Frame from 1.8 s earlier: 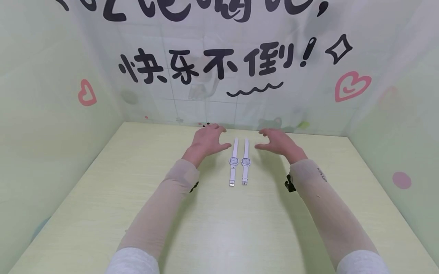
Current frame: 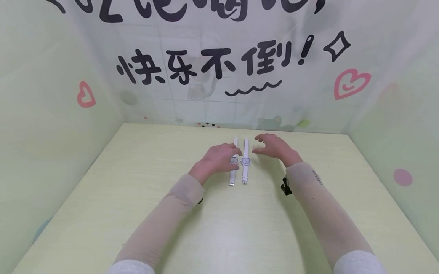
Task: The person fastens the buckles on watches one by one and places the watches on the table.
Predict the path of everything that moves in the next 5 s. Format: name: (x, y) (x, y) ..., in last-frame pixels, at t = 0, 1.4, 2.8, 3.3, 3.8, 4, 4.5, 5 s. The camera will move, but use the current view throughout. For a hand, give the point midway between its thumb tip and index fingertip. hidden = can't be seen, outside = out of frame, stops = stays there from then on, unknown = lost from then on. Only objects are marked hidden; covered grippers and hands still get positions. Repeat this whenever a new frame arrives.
white wristwatch: (246, 161) (246, 161) (247, 162) (248, 162) (251, 161) (250, 158) (248, 146) (240, 146)
left hand: (234, 162) (239, 178) (240, 179) (240, 178) (242, 170) (239, 163) (230, 146) (219, 140)

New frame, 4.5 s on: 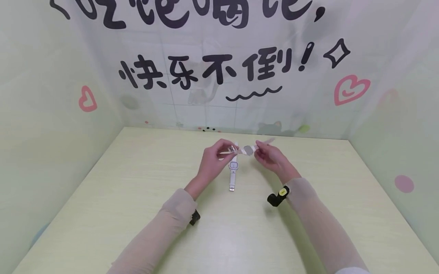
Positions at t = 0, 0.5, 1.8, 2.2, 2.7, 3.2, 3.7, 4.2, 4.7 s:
white wristwatch: (248, 151) (240, 151) (238, 156) (236, 158) (237, 159) (239, 158) stops
left hand: (230, 150) (220, 144) (216, 140) (217, 139) (217, 139) (218, 138) stops
right hand: (250, 143) (248, 141) (242, 144) (240, 143) (240, 143) (239, 146) stops

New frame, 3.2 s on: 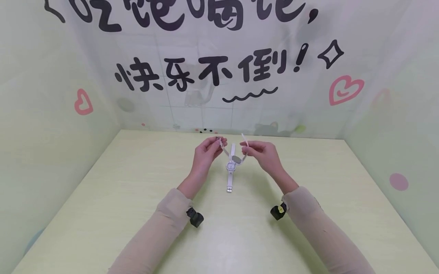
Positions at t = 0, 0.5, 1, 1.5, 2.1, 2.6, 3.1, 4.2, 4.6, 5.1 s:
left hand: (215, 139) (216, 140) (218, 140) (218, 140) (219, 140) (221, 141) (223, 144) (226, 148) stops
right hand: (236, 146) (236, 146) (235, 147) (234, 149) (233, 150) (233, 151) (231, 153) (230, 153) stops

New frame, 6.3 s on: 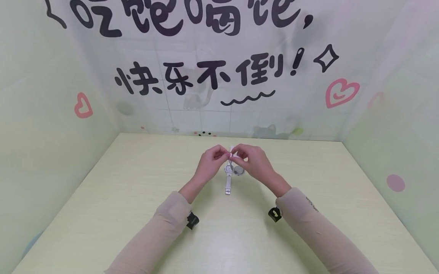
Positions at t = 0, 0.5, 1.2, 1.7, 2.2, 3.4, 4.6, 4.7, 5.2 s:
white wristwatch: (238, 169) (236, 169) (236, 167) (236, 167) (236, 166) (235, 166) (233, 166) (232, 165) (229, 166)
left hand: (224, 154) (222, 152) (221, 151) (221, 151) (218, 150) (214, 147) (213, 149) (217, 152) (225, 157)

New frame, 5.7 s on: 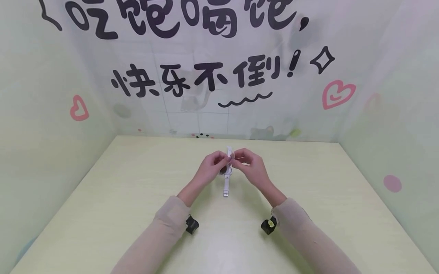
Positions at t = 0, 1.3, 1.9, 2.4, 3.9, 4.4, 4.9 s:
white wristwatch: (224, 168) (232, 157) (229, 159) (231, 158) (226, 166) (228, 169) (227, 169)

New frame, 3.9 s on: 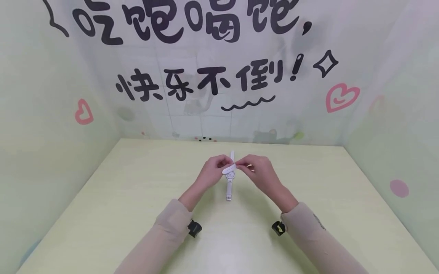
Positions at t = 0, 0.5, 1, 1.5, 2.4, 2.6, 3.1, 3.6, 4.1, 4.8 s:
right hand: (230, 167) (231, 168) (231, 166) (231, 164) (229, 163) (229, 164) (229, 167) (230, 163) (231, 155) (233, 158)

